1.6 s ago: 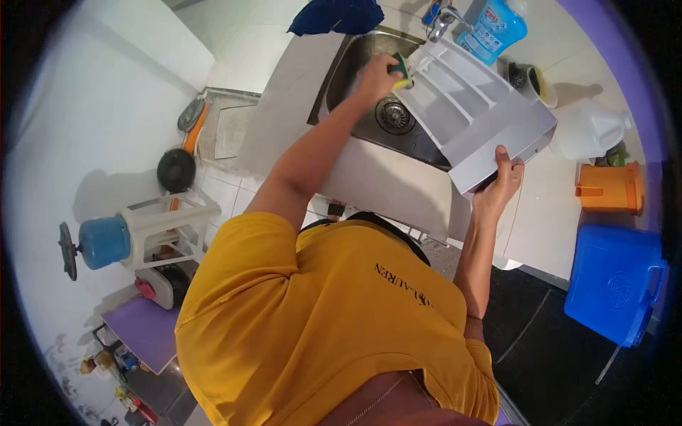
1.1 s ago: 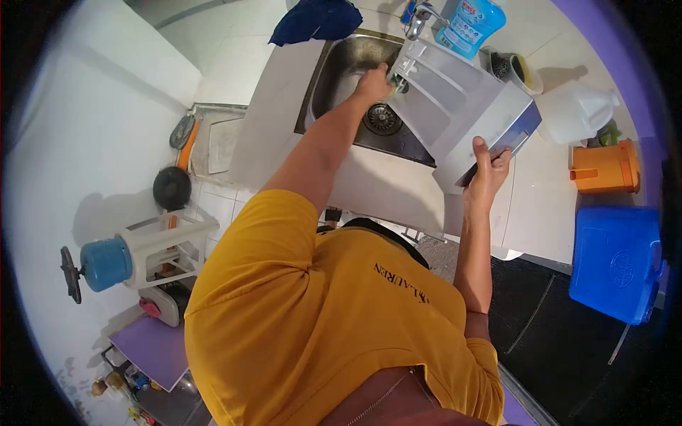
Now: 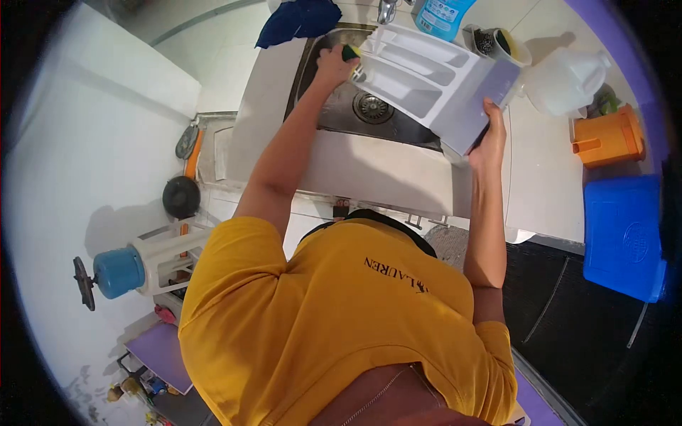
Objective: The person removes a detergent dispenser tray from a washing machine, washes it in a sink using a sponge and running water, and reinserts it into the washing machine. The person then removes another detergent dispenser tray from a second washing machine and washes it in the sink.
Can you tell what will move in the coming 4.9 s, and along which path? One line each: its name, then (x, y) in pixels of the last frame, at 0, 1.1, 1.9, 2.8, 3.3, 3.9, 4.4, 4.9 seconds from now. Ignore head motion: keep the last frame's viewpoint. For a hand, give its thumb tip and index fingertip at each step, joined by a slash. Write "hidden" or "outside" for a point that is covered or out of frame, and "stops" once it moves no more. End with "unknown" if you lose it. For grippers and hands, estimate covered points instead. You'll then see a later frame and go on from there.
white detergent dispenser tray: (435, 83) (419, 76) (411, 81) (419, 85) stops
green and yellow sponge: (351, 52) (406, 106) (375, 99) (378, 103) (358, 67) (373, 68) (361, 70) (377, 62)
left hand: (358, 63)/(339, 46) (403, 109)/(412, 100) (369, 103)/(380, 97) (375, 105)/(372, 97) (362, 72)/(355, 59) (369, 73)/(366, 62) (363, 69)/(356, 59) (377, 66)/(373, 56)
right hand: (487, 101)/(481, 97) (451, 89)/(461, 100) (452, 85)/(459, 95) (462, 74)/(459, 80) stops

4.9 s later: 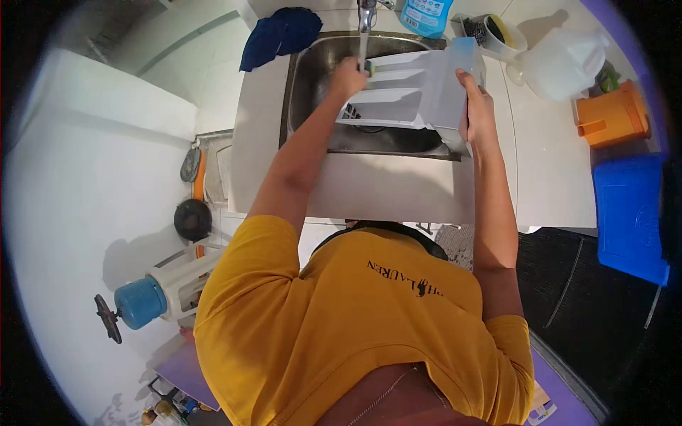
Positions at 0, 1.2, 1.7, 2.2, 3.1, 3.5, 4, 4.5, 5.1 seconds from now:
white detergent dispenser tray: (411, 92) (413, 93) (407, 94) (397, 99) (411, 98) (419, 83) (420, 83) (403, 92) (412, 87)
green and yellow sponge: (367, 68) (317, 1) (304, 18) stops
left hand: (367, 74)/(361, 63) (327, 6)/outside (352, 74)/(345, 70) (342, 82)/(337, 96) (356, 92)/(359, 99) (354, 71)/(364, 82) (355, 68)/(364, 81) (344, 69)/(350, 82) (347, 68)/(352, 85)
right hand: (460, 74)/(457, 82) (462, 75)/(456, 83) (460, 79)/(454, 82) (479, 83)/(463, 82) (465, 82)/(463, 80) (469, 88)/(468, 81) (460, 89)/(462, 85) (438, 91)/(443, 89) (482, 83)/(471, 80)

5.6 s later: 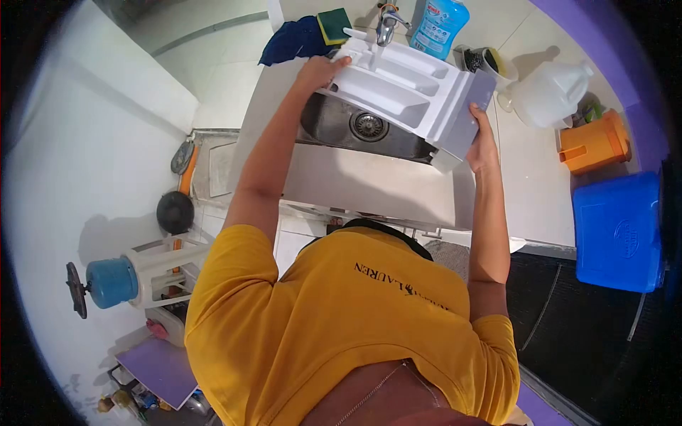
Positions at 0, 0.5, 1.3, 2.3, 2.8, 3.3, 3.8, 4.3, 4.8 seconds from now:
white detergent dispenser tray: (407, 89) (377, 76) (401, 73) (438, 99) (435, 102) (419, 104) (375, 139) (386, 152) (377, 159)
chrome faucet handle: (400, 20) (400, 20) (400, 20) (400, 20) (386, 19) (384, 18) (389, 22) hidden hidden
left hand: (350, 62)/(329, 78) (321, 43)/(296, 59) (337, 51)/(328, 66) (386, 26)/(375, 32) (397, 23)/(386, 18) (390, 17)/(387, 10) (340, 89)/(339, 71) (307, 125)/(300, 105) (308, 125)/(300, 106)
right hand: (477, 102)/(463, 101) (448, 90)/(431, 90) (468, 84)/(458, 83) (456, 97)/(480, 91) (447, 103)/(473, 91) (412, 148)/(430, 105) (373, 199)/(365, 176) (376, 196)/(374, 186) (373, 201)/(372, 187)

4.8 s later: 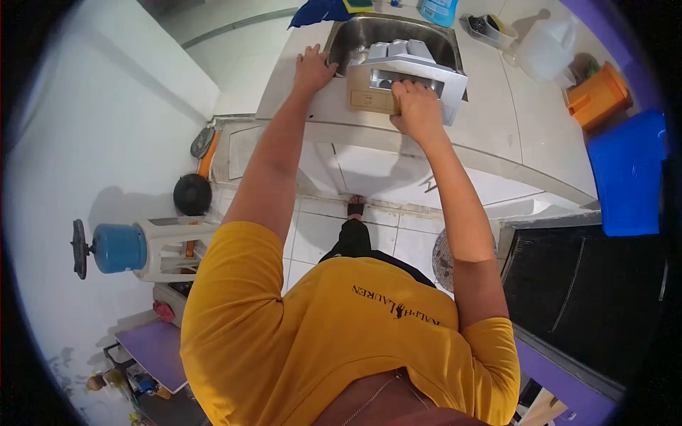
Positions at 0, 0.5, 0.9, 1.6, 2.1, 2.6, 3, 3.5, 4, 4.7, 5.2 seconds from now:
white detergent dispenser tray: (401, 70) (399, 71) (404, 71) (402, 72) (403, 73) (404, 72) (406, 72) (407, 73) (405, 74) (452, 41) (450, 28)
right hand: (399, 113)/(398, 95) (399, 115)/(398, 94) (399, 114)/(399, 94) (399, 116)/(399, 93) (398, 116)/(399, 94) (399, 114)/(399, 94) (399, 115)/(399, 94) (401, 112)/(397, 93) (400, 115)/(398, 94) (454, 70)/(463, 50) (462, 69)/(448, 29)

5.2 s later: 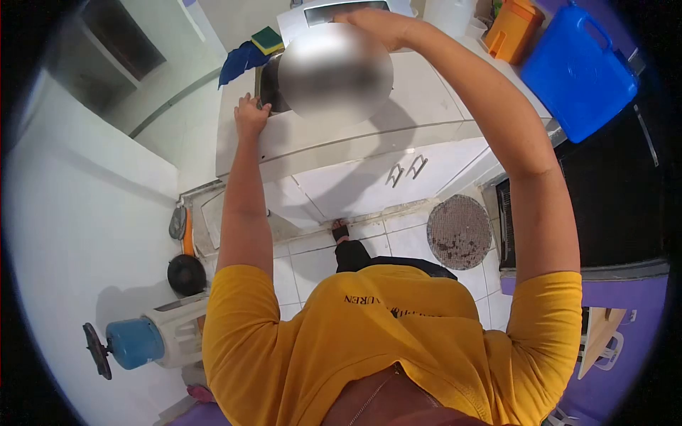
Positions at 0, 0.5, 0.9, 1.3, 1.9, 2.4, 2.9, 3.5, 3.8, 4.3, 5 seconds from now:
white detergent dispenser tray: (341, 32) (378, 22) (398, 6) (368, 32) (346, 47) (368, 37) (457, 54) (588, 261) (600, 361) (598, 361) (587, 403)
left hand: (268, 106)/(257, 97) (266, 107)/(257, 97) (276, 83)/(273, 76) (278, 44)/(302, 39) (284, 48)/(300, 39) (298, 53)/(315, 50) (303, 53)/(309, 54) (552, 218)/(554, 204) (591, 363)/(588, 354) (600, 354)/(593, 353) (593, 391)/(586, 392)
right hand: (364, 61)/(341, 34) (418, 25)/(425, 18) (434, 24)/(446, 15) (403, 53)/(415, 29) (387, 63)/(387, 32) (395, 49)/(403, 27) (516, 103)/(505, 95) (572, 336)/(571, 317) (570, 401)/(572, 390) (580, 381)/(574, 376) (578, 416)/(571, 415)

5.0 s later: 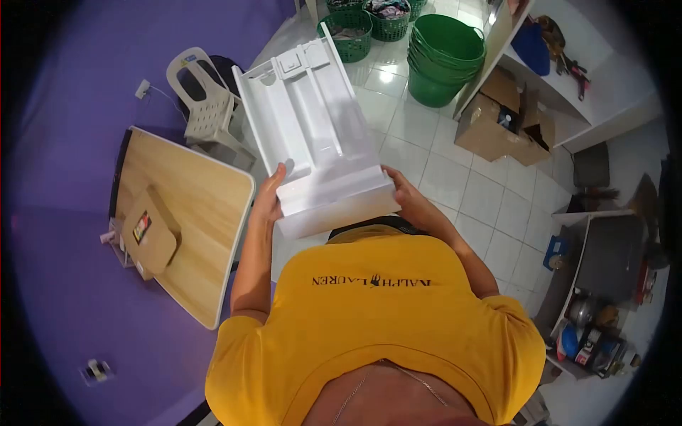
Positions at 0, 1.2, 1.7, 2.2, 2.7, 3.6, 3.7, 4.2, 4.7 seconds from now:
white detergent dispenser tray: (313, 136) outside outside outside outside outside outside outside outside
left hand: (279, 162)/(297, 164) outside outside outside outside outside outside outside outside
right hand: (393, 194)/(381, 165) outside outside outside outside outside outside outside outside

